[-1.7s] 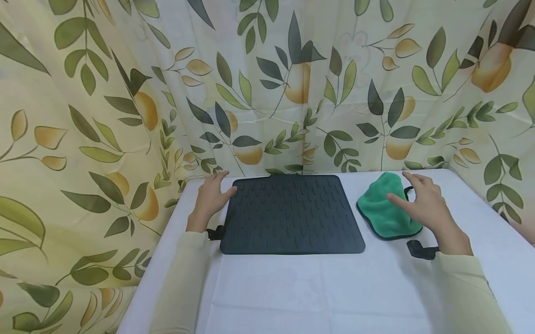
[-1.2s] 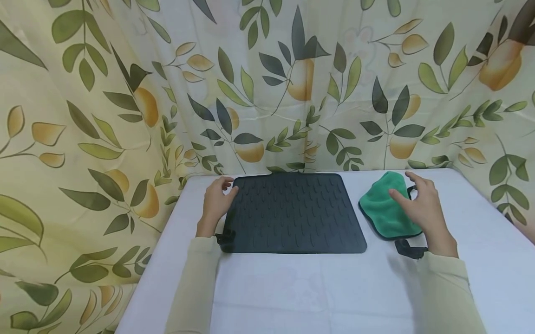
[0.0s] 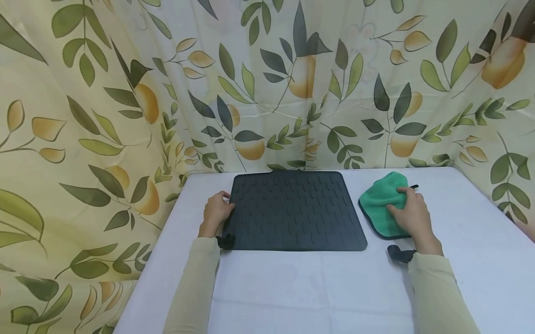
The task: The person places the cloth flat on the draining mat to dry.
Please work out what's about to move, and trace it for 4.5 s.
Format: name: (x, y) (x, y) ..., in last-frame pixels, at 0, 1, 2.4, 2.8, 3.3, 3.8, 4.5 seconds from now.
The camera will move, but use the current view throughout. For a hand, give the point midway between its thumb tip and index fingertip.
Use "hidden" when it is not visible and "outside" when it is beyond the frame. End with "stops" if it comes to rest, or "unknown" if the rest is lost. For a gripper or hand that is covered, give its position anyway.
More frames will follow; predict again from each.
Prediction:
green microfiber cloth: (385, 203) (387, 200) (365, 185) (349, 184) (326, 187) (312, 187) (300, 185)
right hand: (404, 196) (408, 189) (386, 174) (371, 175) (346, 179) (332, 180) (318, 177)

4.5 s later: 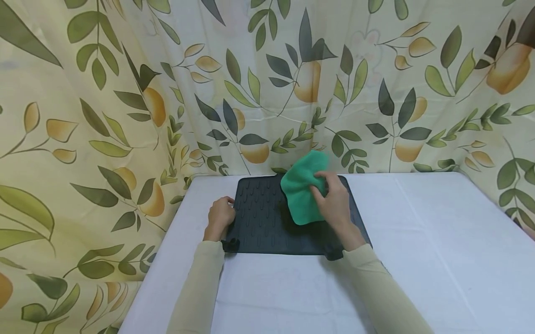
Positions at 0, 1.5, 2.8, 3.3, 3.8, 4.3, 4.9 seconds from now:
green microfiber cloth: (305, 188) (294, 203) (298, 203) (296, 201) (291, 196) (286, 200) (287, 202)
left hand: (242, 205) (245, 203) (294, 221) (291, 219) (274, 207) (267, 209) (271, 205)
right hand: (323, 180) (308, 201) (335, 209) (331, 207) (330, 209) (322, 214) (322, 207)

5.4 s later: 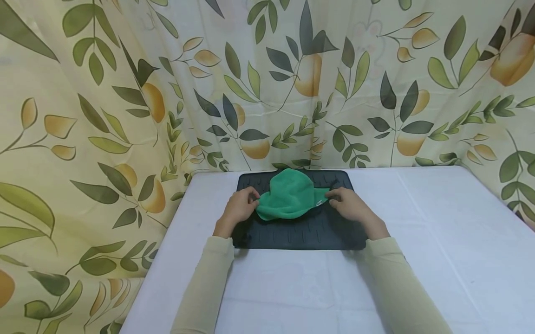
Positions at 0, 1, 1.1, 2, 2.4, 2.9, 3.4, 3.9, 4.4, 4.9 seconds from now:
green microfiber cloth: (289, 197) (290, 198) (290, 198) (292, 201) (293, 205) (292, 204) (293, 205) (293, 211) stops
left hand: (269, 199) (263, 201) (263, 202) (261, 201) (261, 204) (264, 198) (264, 196) (262, 209) (269, 200) (270, 201)
right hand: (337, 197) (345, 197) (346, 200) (362, 214) (352, 213) (342, 202) (347, 205) (347, 213) (333, 209) (339, 201)

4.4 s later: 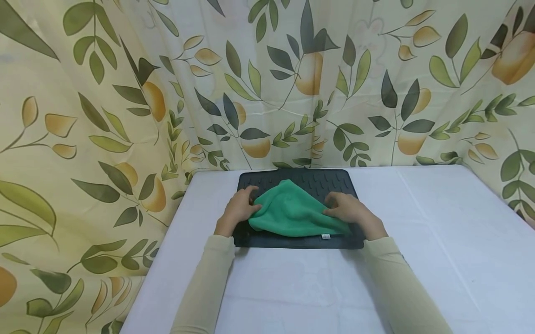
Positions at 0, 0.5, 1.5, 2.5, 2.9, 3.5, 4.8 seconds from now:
left hand: (270, 199) (270, 200) (273, 202) (261, 188) (264, 193) (262, 190) (266, 192)
right hand: (333, 208) (339, 201) (339, 211) (349, 190) (347, 198) (354, 185) (343, 191)

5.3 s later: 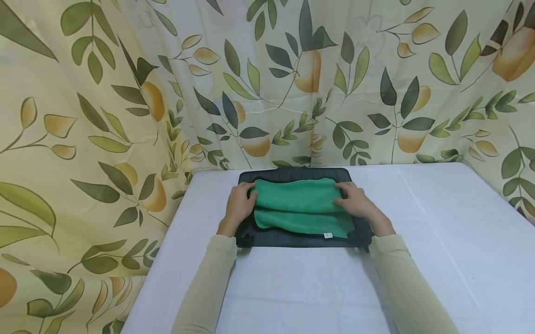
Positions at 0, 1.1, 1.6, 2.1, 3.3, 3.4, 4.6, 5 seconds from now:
left hand: (266, 187) (267, 188) (268, 183) (269, 177) (264, 193) (263, 196) (266, 212) (264, 217)
right hand: (344, 192) (341, 190) (341, 186) (343, 180) (349, 192) (350, 196) (354, 240) (356, 239)

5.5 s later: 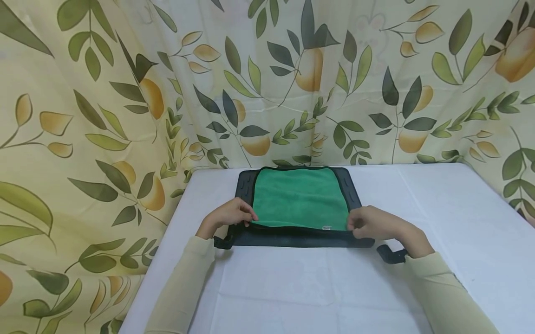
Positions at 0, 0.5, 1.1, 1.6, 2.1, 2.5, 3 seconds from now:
left hand: (264, 219) (264, 223) (263, 228) (264, 237) (264, 231) (262, 233) (268, 211)
right hand: (361, 233) (360, 233) (364, 241) (365, 244) (366, 242) (365, 242) (356, 215)

